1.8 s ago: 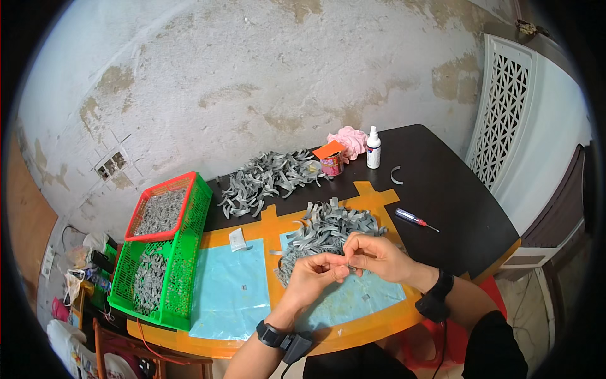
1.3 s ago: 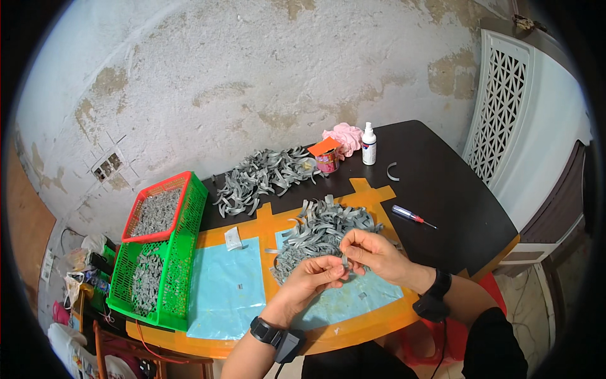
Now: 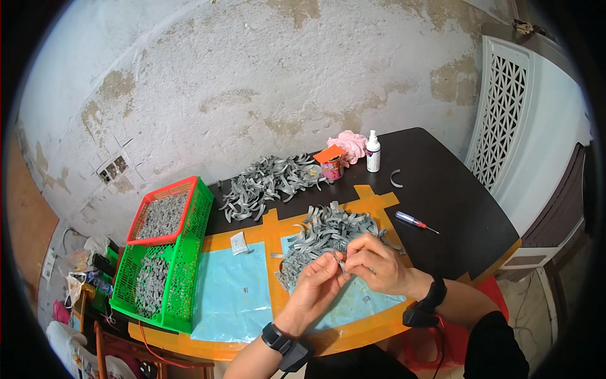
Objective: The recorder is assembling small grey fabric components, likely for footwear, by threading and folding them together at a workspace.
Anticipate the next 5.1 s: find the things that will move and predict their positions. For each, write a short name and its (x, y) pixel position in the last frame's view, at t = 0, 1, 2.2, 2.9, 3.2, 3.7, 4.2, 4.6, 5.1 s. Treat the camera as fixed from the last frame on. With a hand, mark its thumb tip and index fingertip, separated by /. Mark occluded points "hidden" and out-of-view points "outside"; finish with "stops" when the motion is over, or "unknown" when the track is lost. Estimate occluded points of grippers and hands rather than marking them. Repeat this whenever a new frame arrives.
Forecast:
left hand: (335, 260)/(345, 257) (333, 261)/(331, 260) (341, 264)/(339, 248) (345, 271)/(338, 266) (347, 274)/(336, 263) (352, 273)/(348, 263) (354, 279)/(352, 267) (354, 279)/(352, 267) (351, 275)/(348, 266)
right hand: (351, 266)/(351, 265) (350, 269)/(349, 266) (351, 260)/(350, 258) (353, 262)/(350, 255) (355, 265)/(352, 256) (356, 266)/(364, 257) (358, 272)/(363, 258) (357, 273)/(362, 261) (357, 266)/(354, 255)

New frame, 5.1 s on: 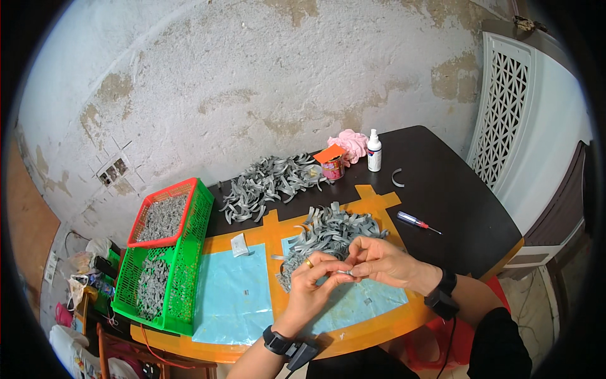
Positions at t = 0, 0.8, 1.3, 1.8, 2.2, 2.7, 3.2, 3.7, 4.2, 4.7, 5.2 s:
grey fabric strip: (347, 273) (350, 271) (352, 272) (351, 266) (348, 267) (346, 268) (342, 264) (345, 269) (328, 256) hidden hidden
left hand: (352, 278)/(349, 268) (349, 275)/(346, 266) (349, 276)/(346, 269) (343, 272)/(342, 266) (341, 274)/(341, 266) (341, 275)/(340, 269) (339, 271)/(337, 264) (341, 271)/(339, 265) (320, 251)/(321, 253) (158, 243)/(163, 247) (243, 276)/(240, 267)
right hand: (358, 269)/(355, 257) (359, 269)/(357, 255) (359, 272)/(363, 259) (358, 266)/(362, 252) (355, 268)/(362, 254) (352, 270)/(352, 259) (351, 266)/(349, 265) (353, 266)/(350, 267) (359, 248)/(356, 246) (360, 256)/(360, 248) (362, 255)/(363, 247)

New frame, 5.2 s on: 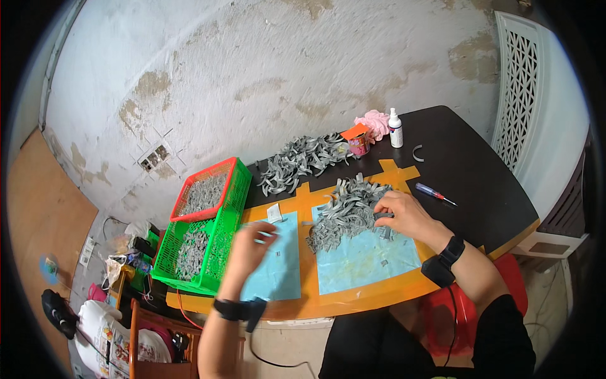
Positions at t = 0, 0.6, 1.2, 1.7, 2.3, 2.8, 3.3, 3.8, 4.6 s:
grey fabric strip: hidden hidden (374, 220) (379, 204) (367, 224) stops
left hand: (275, 239)/(273, 231) (329, 243)/(329, 239) (371, 228)/(374, 228) (352, 222)/(355, 218) (364, 226)/(366, 229) (363, 224)/(365, 222) (364, 226)/(369, 220) stops
right hand: (381, 221)/(383, 214) (386, 206)/(381, 199) (378, 210)/(377, 205) (390, 191)/(392, 189) (375, 218)/(373, 213) (376, 220)/(370, 217) (376, 221)/(375, 220) stops

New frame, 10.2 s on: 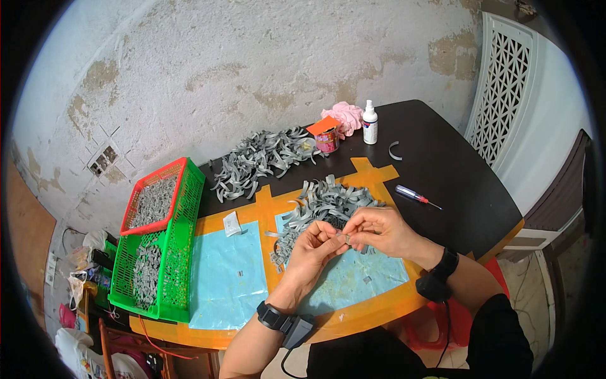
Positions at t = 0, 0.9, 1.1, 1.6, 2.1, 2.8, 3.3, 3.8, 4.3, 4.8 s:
right hand: (354, 237)/(349, 234) (355, 241)/(352, 240) (354, 243)/(354, 242) (355, 246)/(355, 245) (356, 237)/(358, 234) (356, 232)/(357, 228) (356, 241)/(350, 238) (357, 244)/(354, 244) (357, 245)/(350, 245) (358, 241)/(352, 240)

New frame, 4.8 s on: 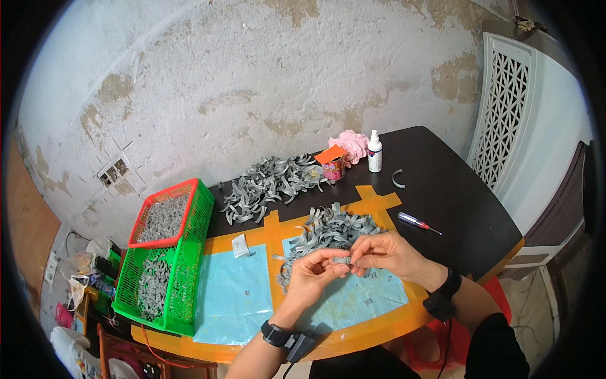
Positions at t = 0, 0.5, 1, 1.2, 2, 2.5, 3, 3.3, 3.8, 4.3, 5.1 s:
grey fabric strip: (342, 261) (345, 259) (350, 257) (350, 256) (351, 268) (348, 261) (342, 256) (343, 256) (344, 256) (354, 262) hidden
left hand: (348, 268)/(347, 252) (350, 266)/(350, 251) (342, 258)/(347, 251) (343, 257)/(348, 251) (342, 262)/(348, 264) (344, 262)/(342, 251) (345, 260)/(342, 246) (344, 259)/(341, 242) (347, 261)/(344, 244) (350, 265)/(349, 249) (351, 268)/(354, 255)
right hand: (361, 263)/(355, 262) (360, 259)/(358, 253) (362, 256)/(360, 250) (363, 255)/(360, 248) (363, 262)/(357, 249) (364, 255)/(363, 238) (360, 264)/(356, 260) (359, 263)/(359, 259) (357, 262)/(354, 257) (360, 260)/(357, 249) (361, 262)/(359, 247)

